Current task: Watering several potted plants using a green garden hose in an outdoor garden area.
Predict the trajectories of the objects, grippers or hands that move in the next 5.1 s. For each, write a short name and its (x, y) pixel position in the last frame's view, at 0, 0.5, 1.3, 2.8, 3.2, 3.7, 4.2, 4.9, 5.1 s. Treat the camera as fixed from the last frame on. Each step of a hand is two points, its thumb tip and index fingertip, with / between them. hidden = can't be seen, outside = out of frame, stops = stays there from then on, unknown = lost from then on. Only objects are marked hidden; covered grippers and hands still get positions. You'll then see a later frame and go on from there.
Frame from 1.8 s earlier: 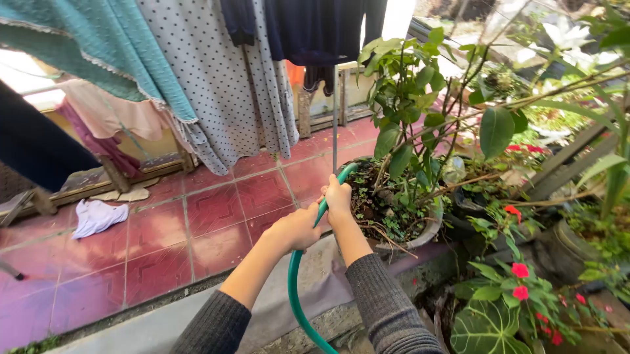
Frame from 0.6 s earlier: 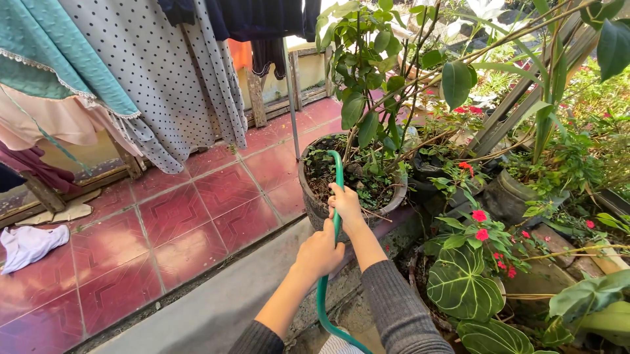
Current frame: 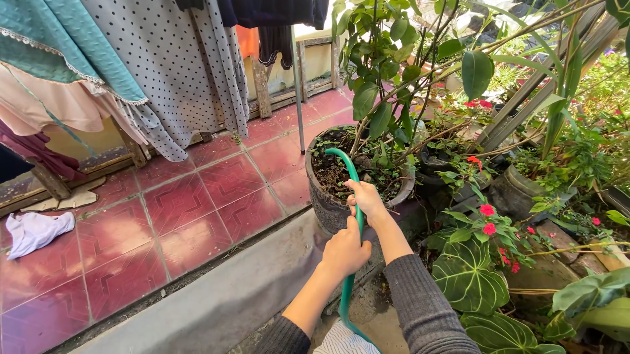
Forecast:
green garden hose: (358, 230) (360, 235) (362, 237) (360, 237) (362, 237) (367, 240) (374, 241) (386, 252) (392, 258)
left hand: (364, 242)/(352, 231) (365, 243)/(354, 233) (368, 245)/(355, 234) (366, 246)/(353, 236) (368, 247)/(354, 235) (371, 253)/(359, 239) (378, 256)/(365, 243) (393, 268)/(377, 251) (400, 274)/(383, 257)
right hand: (350, 181)/(344, 185) (348, 182)/(345, 188) (350, 184)/(345, 189) (347, 184)/(341, 188) (348, 185)/(343, 188) (354, 191)/(349, 194) (364, 190)/(360, 194) (373, 197)/(367, 202) (376, 202)/(371, 208)

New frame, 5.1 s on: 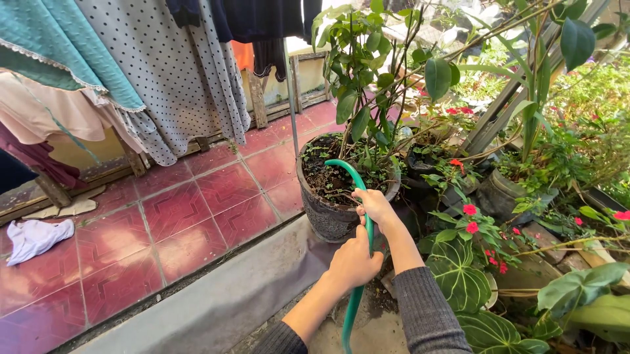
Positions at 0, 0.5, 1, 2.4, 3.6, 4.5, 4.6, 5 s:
green garden hose: (370, 241) (379, 264) (379, 275) (375, 284) (377, 286) stops
left hand: (377, 254)/(362, 239) (387, 289)/(370, 267) (388, 303)/(370, 278) (386, 316)/(368, 292) (387, 314)/(369, 293) (386, 319)/(371, 297) stops
right hand: (356, 191)/(352, 197) (366, 214)/(358, 218) (364, 221)/(356, 224) (361, 231)/(353, 235) (361, 230)/(355, 234) (366, 233)/(359, 237) stops

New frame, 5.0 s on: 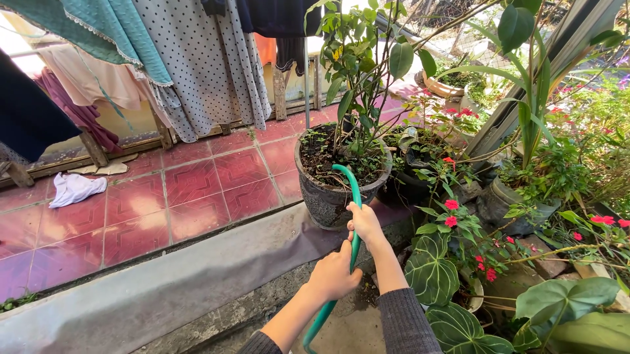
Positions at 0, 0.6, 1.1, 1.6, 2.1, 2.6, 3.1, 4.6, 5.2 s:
right hand: (352, 204)/(347, 209) (353, 204)/(348, 209) (354, 203)/(352, 214) (359, 205)/(357, 217) (360, 205)/(358, 216) (360, 205)/(359, 216) (361, 205)/(361, 218) (357, 205)/(358, 217) (353, 207)/(354, 219)

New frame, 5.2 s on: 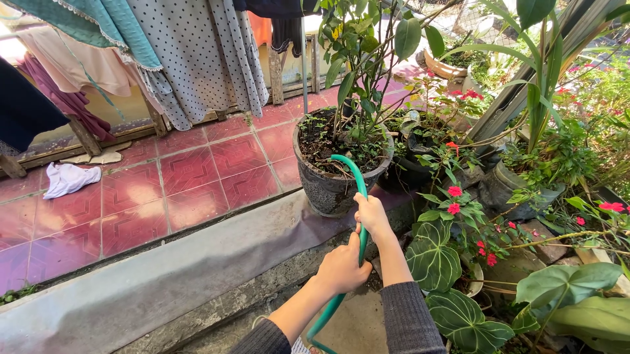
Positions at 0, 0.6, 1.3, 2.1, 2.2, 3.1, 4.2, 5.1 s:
green garden hose: (362, 243) (365, 239) (380, 234) (378, 237) (378, 237) (425, 218) (423, 225) (433, 233)
left hand: (365, 265)/(354, 239) (367, 259)/(358, 238) (378, 250)/(371, 234) (375, 252)/(370, 230) (374, 251)/(371, 229) (432, 233)/(418, 214) (435, 245)/(417, 227) (445, 254)/(428, 233)
right hand: (356, 194)/(357, 206) (362, 191)/(360, 200) (384, 188)/(383, 199) (382, 193)/(381, 205) (383, 192)/(383, 208) (417, 172)/(420, 188) (411, 179)/(410, 194) (422, 188)/(420, 201)

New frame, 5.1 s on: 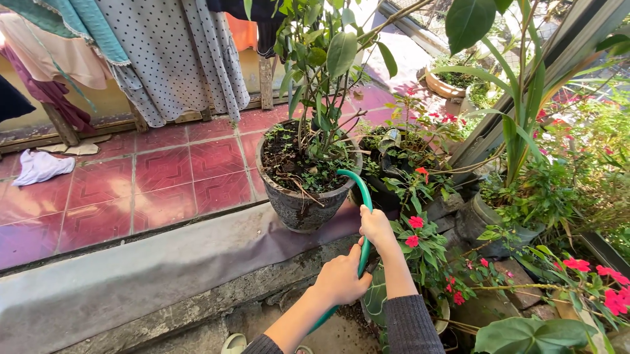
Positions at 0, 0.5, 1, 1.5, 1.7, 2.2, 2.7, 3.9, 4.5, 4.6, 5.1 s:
green garden hose: (364, 253) (370, 254) (380, 255) (365, 243) (356, 234) (362, 207) (387, 189) (387, 179) (393, 187) stops
left hand: (366, 276)/(356, 253) (373, 278)/(363, 255) (385, 281)/(372, 258) (364, 267)/(357, 240) (353, 257)/(348, 231) (364, 223)/(355, 199) (398, 202)/(380, 179) (401, 191)/(381, 174) (405, 199)/(389, 183) stops
right hand: (362, 206)/(361, 219) (369, 208)/(366, 219) (372, 209)/(370, 221) (368, 196)/(368, 213) (361, 189)/(361, 206) (360, 161)/(362, 178) (371, 149)/(377, 163) (370, 139)/(374, 154) (376, 152)/(381, 168) stops

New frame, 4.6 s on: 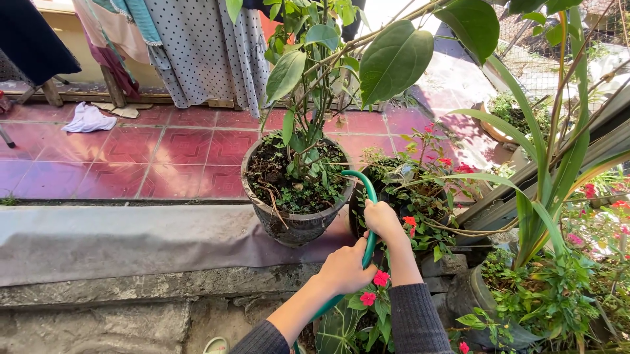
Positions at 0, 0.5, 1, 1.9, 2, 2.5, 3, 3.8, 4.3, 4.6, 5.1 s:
green garden hose: (369, 246) (366, 251) (348, 261) (318, 246) (318, 243) (320, 240) (320, 239) (332, 244) (334, 246) (334, 245) (331, 232)
left hand: (372, 268)/(366, 243) (370, 274)/(360, 240) (348, 287)/(338, 264) (321, 268)/(312, 248) (320, 266)/(311, 236) (324, 261)/(314, 242) (324, 260)/(315, 243) (333, 267)/(324, 247) (337, 270)/(329, 239) (337, 270)/(331, 248) (332, 253)/(328, 222)
right hand: (368, 200)/(369, 219) (365, 204)/(366, 223) (348, 216)/(361, 202) (318, 195)/(326, 178) (317, 193)/(327, 178) (315, 191)/(322, 177) (313, 190)/(318, 175) (325, 197)/(332, 185) (330, 199)/(337, 188) (328, 198)/(334, 189) (329, 181)/(339, 168)

